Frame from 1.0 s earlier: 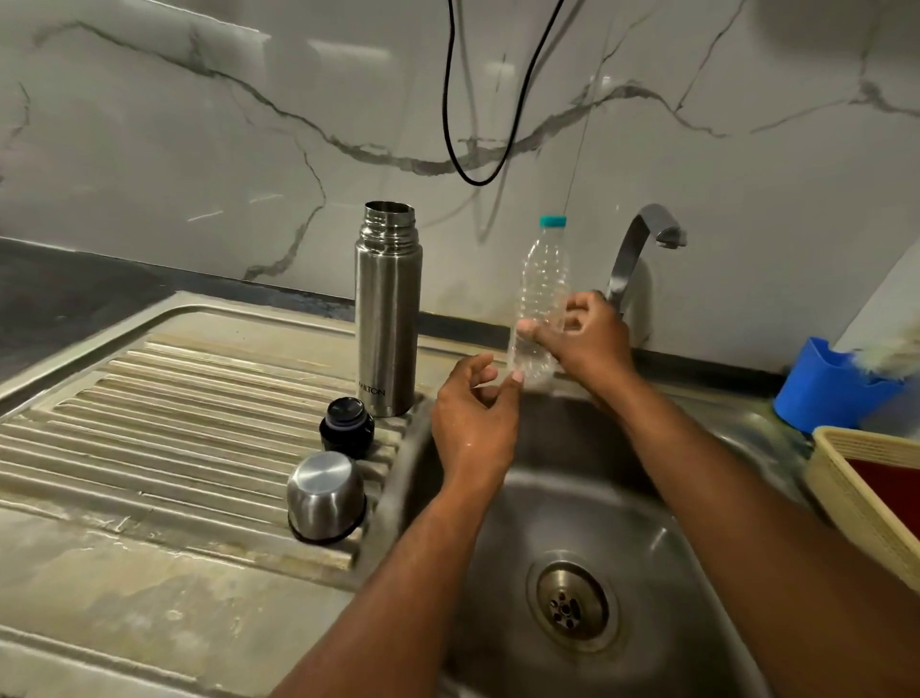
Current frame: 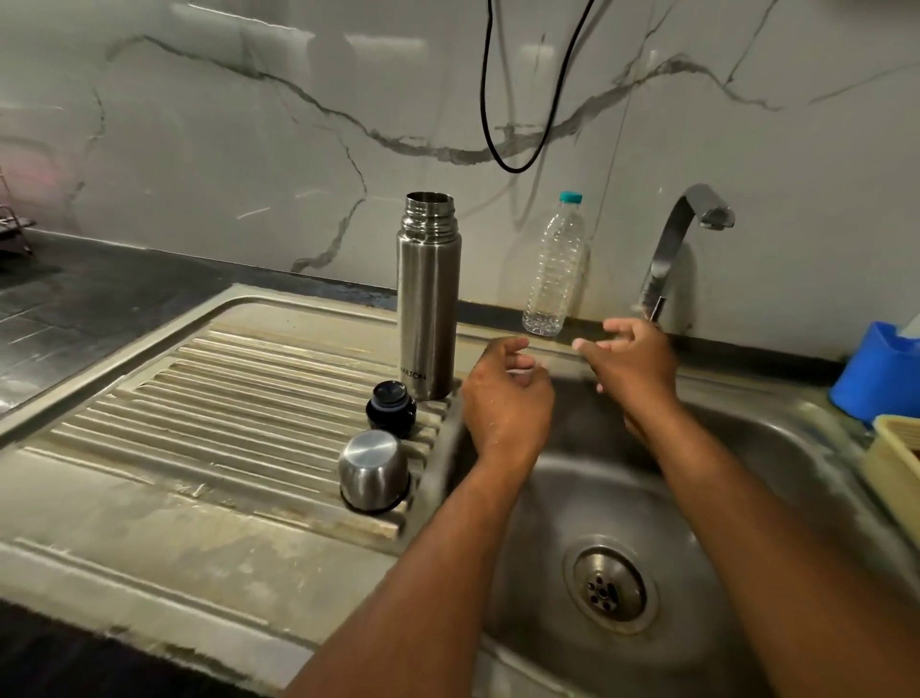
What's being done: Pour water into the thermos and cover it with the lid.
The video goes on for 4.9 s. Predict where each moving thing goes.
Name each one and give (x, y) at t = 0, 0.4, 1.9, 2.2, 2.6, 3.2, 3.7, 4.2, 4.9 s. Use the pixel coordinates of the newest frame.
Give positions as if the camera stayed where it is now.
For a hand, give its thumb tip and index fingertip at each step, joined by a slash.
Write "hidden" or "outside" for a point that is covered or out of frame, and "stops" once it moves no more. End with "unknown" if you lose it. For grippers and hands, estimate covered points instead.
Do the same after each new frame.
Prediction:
stainless steel thermos body: (427, 302) (427, 302) (441, 317) (452, 323) (445, 324) (443, 340) stops
black thermos stopper: (391, 409) hidden (509, 173) (464, 158) (449, 149) (436, 205) (424, 210) (429, 226) (435, 218)
left hand: (539, 365)/(530, 339) (471, 296)/(461, 273) (465, 343)/(431, 283) (470, 357)/(441, 290) (466, 348)/(436, 284) (463, 358)/(438, 293) (474, 339)/(440, 273) (473, 346)/(441, 277) (473, 350)/(447, 283)
right hand: (569, 342)/(598, 328) (440, 407)/(460, 407) (486, 167)/(538, 139) (438, 176)/(455, 120) (427, 190)/(432, 116) (427, 225)/(429, 180) (405, 238)/(441, 194) (393, 205)/(455, 194) (403, 243)/(457, 205)

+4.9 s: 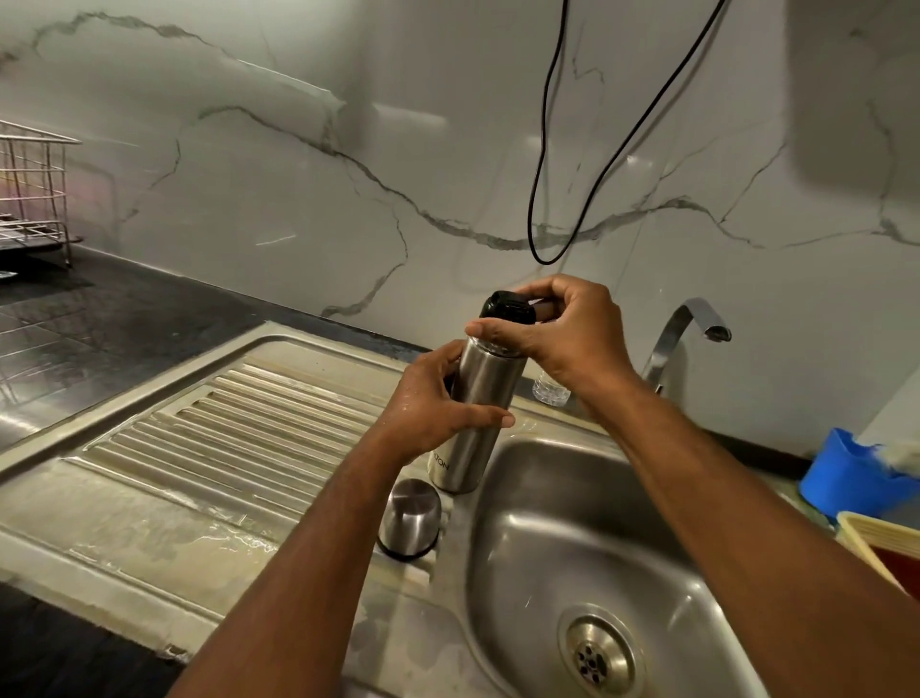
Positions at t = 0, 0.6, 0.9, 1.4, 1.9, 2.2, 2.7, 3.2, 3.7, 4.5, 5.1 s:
steel cup lid: (410, 518) (410, 518) (410, 518) (410, 518) (410, 518) (410, 518) (422, 516) (518, 277) (495, 314) (490, 314) (484, 311)
left hand: (511, 417)/(490, 356) (510, 420)/(491, 356) (509, 414)/(490, 353) (504, 414)/(487, 359) (494, 406)/(480, 371) (507, 426)/(485, 355) (501, 423)/(477, 355) (499, 420)/(479, 353) (498, 417)/(473, 319) (495, 417)/(468, 323) (504, 421)/(476, 329)
right hand: (473, 324)/(512, 296) (484, 322)/(490, 295) (464, 317)/(505, 292) (482, 329)/(494, 298) (465, 307)/(491, 307) (512, 385)/(538, 375) (391, 537)/(429, 487) (494, 280)/(529, 263) (460, 322)/(508, 310) (443, 323)/(491, 302) (451, 310)/(499, 294)

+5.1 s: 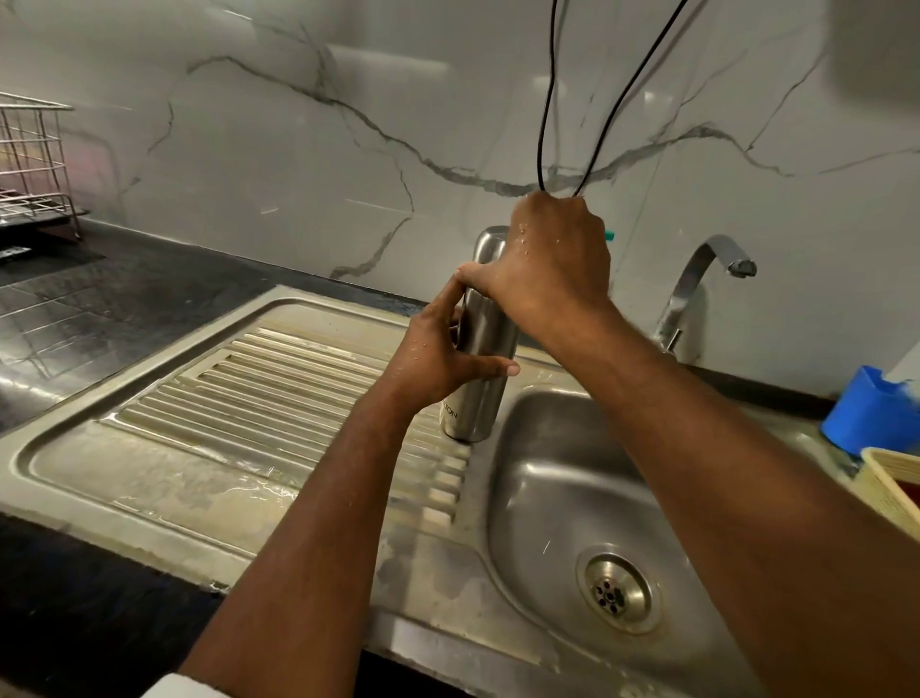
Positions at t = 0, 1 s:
stainless steel thermos body: (483, 355) (490, 319)
steel cup lid: (494, 256) (506, 238)
left hand: (519, 368)/(488, 277) (488, 369)/(479, 329)
right hand: (461, 256)/(510, 237) (477, 344)/(494, 307)

